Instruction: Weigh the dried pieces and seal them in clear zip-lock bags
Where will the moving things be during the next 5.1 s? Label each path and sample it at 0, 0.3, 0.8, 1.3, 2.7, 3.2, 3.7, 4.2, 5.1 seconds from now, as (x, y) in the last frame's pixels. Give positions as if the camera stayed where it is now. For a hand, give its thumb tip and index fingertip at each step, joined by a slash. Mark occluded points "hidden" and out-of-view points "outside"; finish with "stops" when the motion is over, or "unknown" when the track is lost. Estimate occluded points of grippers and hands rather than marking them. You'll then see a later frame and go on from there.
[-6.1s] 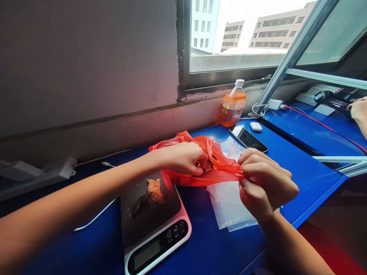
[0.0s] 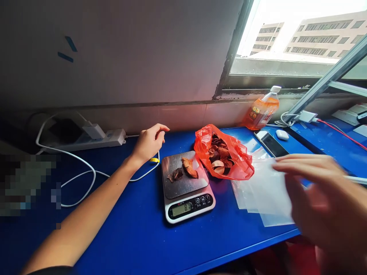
red plastic bag of dried pieces: (222, 156) (222, 156) (219, 148) (220, 148) (218, 149) (219, 150) (219, 148) (224, 147) (222, 155)
left hand: (164, 131)/(169, 130) (198, 143)/(197, 136) (198, 153)/(195, 158) (195, 156)/(192, 161) (194, 161)/(195, 164) (197, 160)/(196, 162) (197, 159)/(197, 161) (199, 163)/(199, 164) (184, 159)/(187, 157)

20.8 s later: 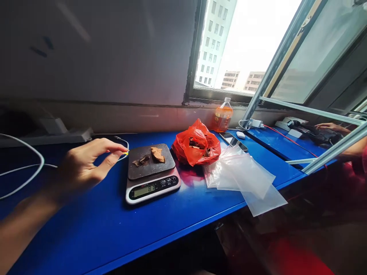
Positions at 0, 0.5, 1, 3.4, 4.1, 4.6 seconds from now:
red plastic bag of dried pieces: (196, 146) (196, 146) (196, 146) (193, 134) (193, 136) (196, 141)
left hand: (123, 153)/(129, 153) (115, 158)/(121, 160) (121, 157)/(125, 158) (166, 130)/(181, 124) (161, 131)/(177, 124) (167, 135)/(180, 133)

